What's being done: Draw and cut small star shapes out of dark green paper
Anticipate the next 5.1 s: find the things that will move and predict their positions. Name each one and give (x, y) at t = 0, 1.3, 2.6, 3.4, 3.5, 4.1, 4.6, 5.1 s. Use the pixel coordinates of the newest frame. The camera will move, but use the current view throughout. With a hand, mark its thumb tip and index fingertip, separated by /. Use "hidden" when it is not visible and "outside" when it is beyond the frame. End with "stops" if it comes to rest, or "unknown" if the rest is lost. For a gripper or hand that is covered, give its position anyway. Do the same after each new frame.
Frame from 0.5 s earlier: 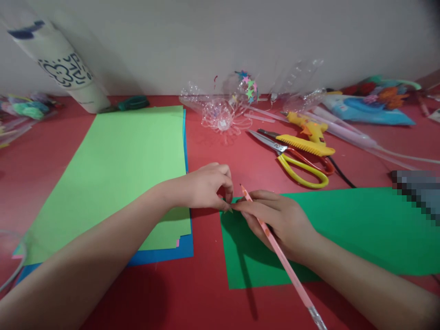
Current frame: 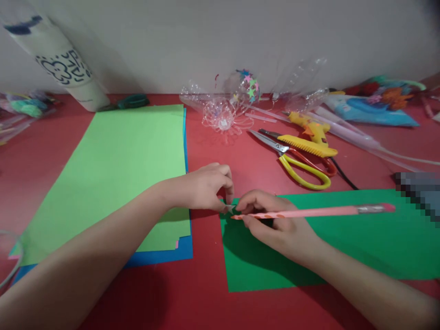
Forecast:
pink pencil: (313, 213) (312, 239) (319, 219) (312, 214) (312, 214) (316, 213) (317, 213) (317, 202)
right hand: (244, 214)/(239, 218) (239, 217)/(240, 226) (245, 212)/(246, 220) (246, 211)/(248, 218) (247, 212)/(250, 218) (250, 213)/(253, 220) (249, 212)/(253, 219) (252, 206)/(255, 212)

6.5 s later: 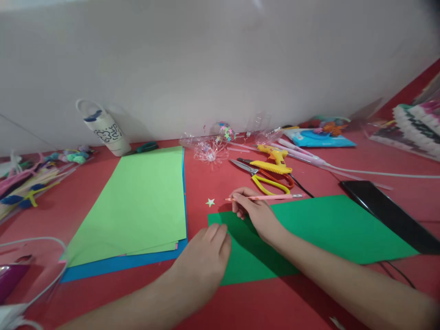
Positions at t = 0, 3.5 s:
pink pencil: (265, 197) (273, 205)
dark green paper sheet: (306, 235) (296, 247)
left hand: (220, 251)/(229, 236) (243, 256)/(235, 248)
right hand: (233, 195)/(232, 202) (236, 211)/(238, 216)

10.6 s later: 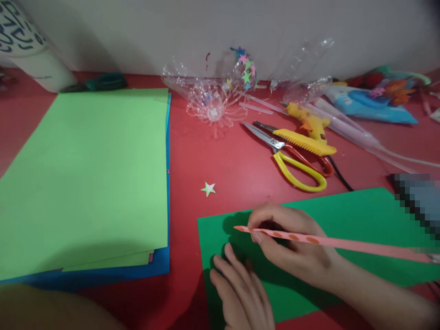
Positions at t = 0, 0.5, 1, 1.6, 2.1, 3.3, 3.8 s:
pink pencil: (333, 243) (330, 256) (328, 212) (331, 252) (330, 252) (330, 248) (331, 247)
right hand: (258, 228)/(251, 236) (258, 237)/(251, 245) (254, 213)/(254, 219) (249, 237)/(245, 251) (247, 238)/(244, 252) (250, 234)/(250, 250) (252, 235)/(253, 252)

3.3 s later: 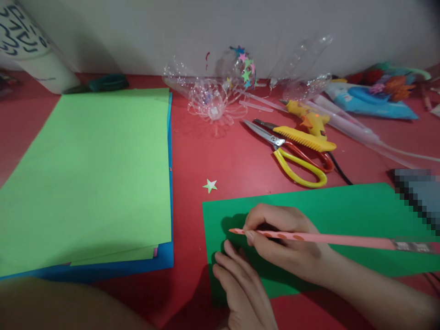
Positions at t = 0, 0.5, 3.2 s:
left hand: (230, 280)/(215, 245) (240, 284)/(237, 248) (253, 291)/(233, 250)

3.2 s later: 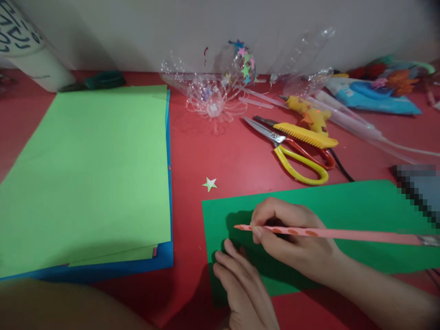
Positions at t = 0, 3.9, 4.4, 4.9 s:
pink pencil: (335, 235) (328, 223) (335, 246) (331, 234)
left hand: (254, 290)/(234, 249) (244, 284)/(231, 258) unknown
right hand: (257, 224)/(257, 238) (245, 218)/(244, 226) (248, 216)/(221, 212) (246, 220)/(241, 222)

